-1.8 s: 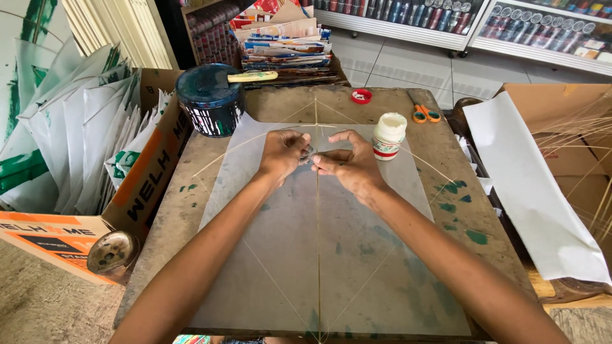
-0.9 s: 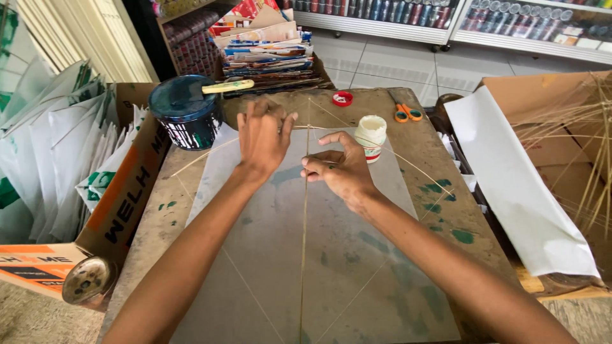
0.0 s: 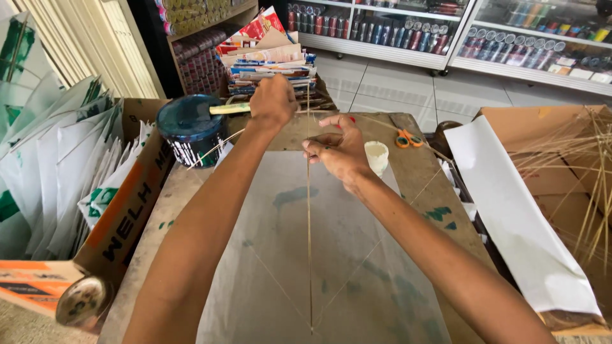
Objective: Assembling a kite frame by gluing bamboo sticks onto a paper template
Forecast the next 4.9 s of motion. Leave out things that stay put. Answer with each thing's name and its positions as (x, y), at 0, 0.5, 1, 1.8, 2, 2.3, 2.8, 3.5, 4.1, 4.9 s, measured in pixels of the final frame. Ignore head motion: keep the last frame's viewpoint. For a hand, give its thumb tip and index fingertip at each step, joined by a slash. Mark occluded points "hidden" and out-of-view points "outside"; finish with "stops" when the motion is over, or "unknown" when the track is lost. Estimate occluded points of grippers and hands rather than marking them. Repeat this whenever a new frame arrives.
bamboo kite frame with string: (309, 180) (309, 176) (309, 187) (311, 197) (312, 199) (310, 196) (312, 194) (316, 196) stops
white glue jar with red-striped label: (377, 158) (377, 158) (377, 158) (377, 158) (377, 158) (377, 158) (377, 158) (365, 167) stops
left hand: (290, 102)/(294, 106) (296, 103)/(298, 101) (311, 144)/(316, 151) (311, 164)/(311, 156) (310, 165)/(312, 156) (306, 166)/(310, 157) (307, 167)/(310, 160) (314, 177)/(311, 158) stops
right hand: (305, 144)/(319, 125) (302, 145)/(316, 130) (305, 158)/(318, 138) (331, 163)/(337, 143) (338, 146)/(346, 128) (359, 133)/(365, 114) (374, 164)/(369, 144) (364, 183)/(368, 168) (362, 184)/(368, 171) (374, 176)/(371, 150)

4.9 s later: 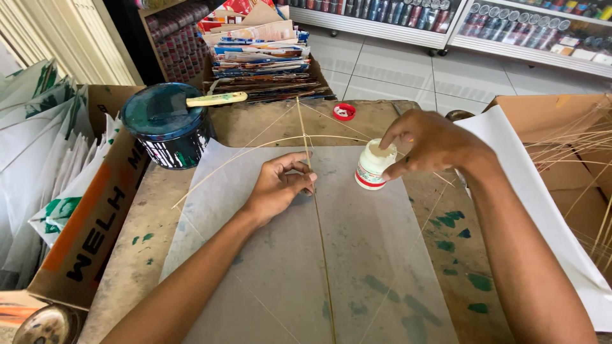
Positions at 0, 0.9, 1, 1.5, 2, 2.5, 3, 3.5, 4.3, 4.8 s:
bamboo kite frame with string: (317, 203) (322, 211) (321, 212) (322, 214) (315, 236) (310, 239) (305, 234) stops
white glue jar with red-striped label: (375, 165) (374, 174) (371, 172) (372, 168) (373, 196) (356, 201) stops
left hand: (313, 176)/(312, 156) (318, 178)/(314, 161) (318, 179)/(313, 161) (319, 178)/(314, 160) (312, 206)/(313, 183) (307, 213)/(306, 192) (305, 212)/(305, 182) (305, 211)/(299, 177) stops
right hand: (385, 181)/(381, 149) (363, 161)/(352, 120) (356, 168)/(347, 116) (366, 180)/(382, 104) (367, 207)/(386, 127) (329, 216)/(335, 147) (303, 151)/(291, 122) (311, 136)/(290, 113) stops

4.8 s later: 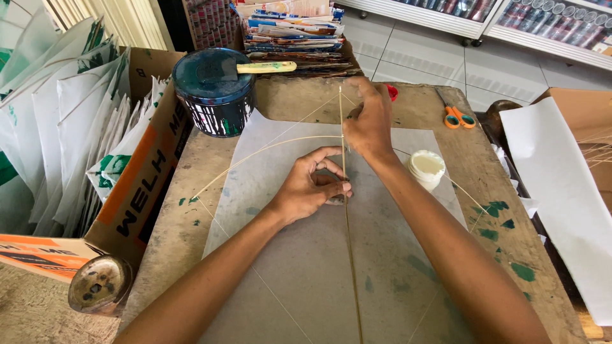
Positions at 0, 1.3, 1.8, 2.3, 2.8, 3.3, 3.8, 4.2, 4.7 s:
right hand: (359, 114)/(344, 85) (373, 114)/(340, 90) (380, 107)/(346, 84) (379, 122)/(350, 121) (374, 113)/(347, 110) (381, 116)/(339, 90) (378, 120)/(345, 100) (381, 123)/(347, 122) (373, 138)/(347, 132)

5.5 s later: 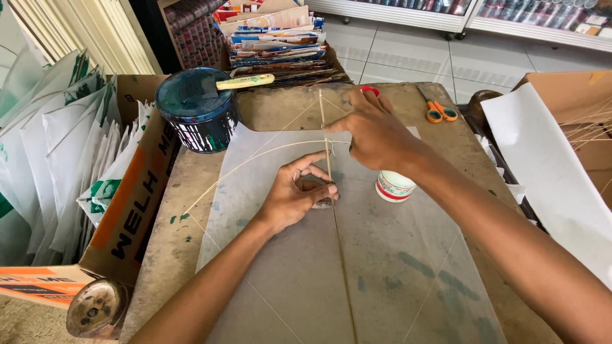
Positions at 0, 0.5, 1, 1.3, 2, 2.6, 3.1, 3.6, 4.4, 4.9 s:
right hand: (358, 148)/(328, 133) (409, 135)/(391, 128) (399, 191)/(401, 167) (393, 194)/(399, 176) (393, 194)/(400, 175) (404, 160)/(395, 130) (361, 139)/(333, 137) (360, 143)/(330, 142) (360, 137)/(331, 138) (361, 136)/(328, 126)

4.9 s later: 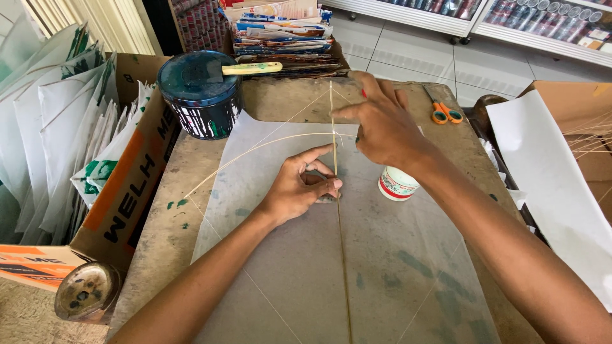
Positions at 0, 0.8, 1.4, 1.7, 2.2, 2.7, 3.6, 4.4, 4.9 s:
left hand: (338, 183)/(335, 146) (338, 184)/(335, 148) (340, 184)/(334, 149) (340, 183)/(336, 154) (343, 183)/(339, 158) (344, 182)/(338, 158) (342, 183)/(339, 167) stops
right hand: (368, 133)/(335, 120) (372, 147)/(341, 139) (370, 158)/(340, 147) (369, 160)/(337, 147) (374, 155)/(338, 135) (371, 156)/(338, 150) (365, 160)/(334, 144) (363, 167)/(339, 154) (367, 164)/(340, 159)

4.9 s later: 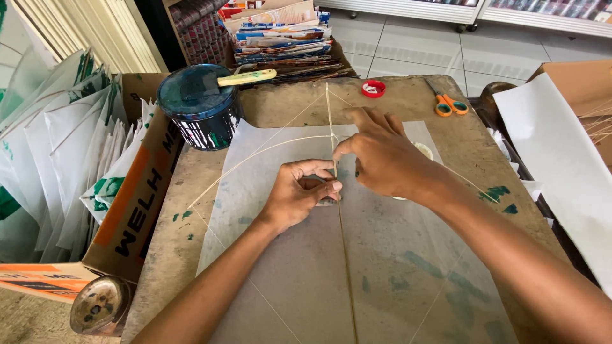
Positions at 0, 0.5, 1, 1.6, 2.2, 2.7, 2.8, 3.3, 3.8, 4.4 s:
left hand: (341, 185)/(337, 166) (339, 187)/(337, 167) (341, 186)/(338, 167) (340, 185)/(339, 166) (340, 186)/(338, 166) (339, 185)/(337, 165) (340, 185)/(338, 164) (340, 185)/(339, 164) (341, 179)/(338, 161) (318, 141)/(324, 144)
right hand: (366, 164)/(338, 161) (366, 166)/(339, 161) (364, 160)/(335, 159) (368, 156)/(333, 143) (367, 159)/(339, 148) (360, 145)/(343, 130) (357, 138)/(347, 118) (353, 136)/(335, 106) (355, 136)/(337, 103) (352, 132)/(337, 99)

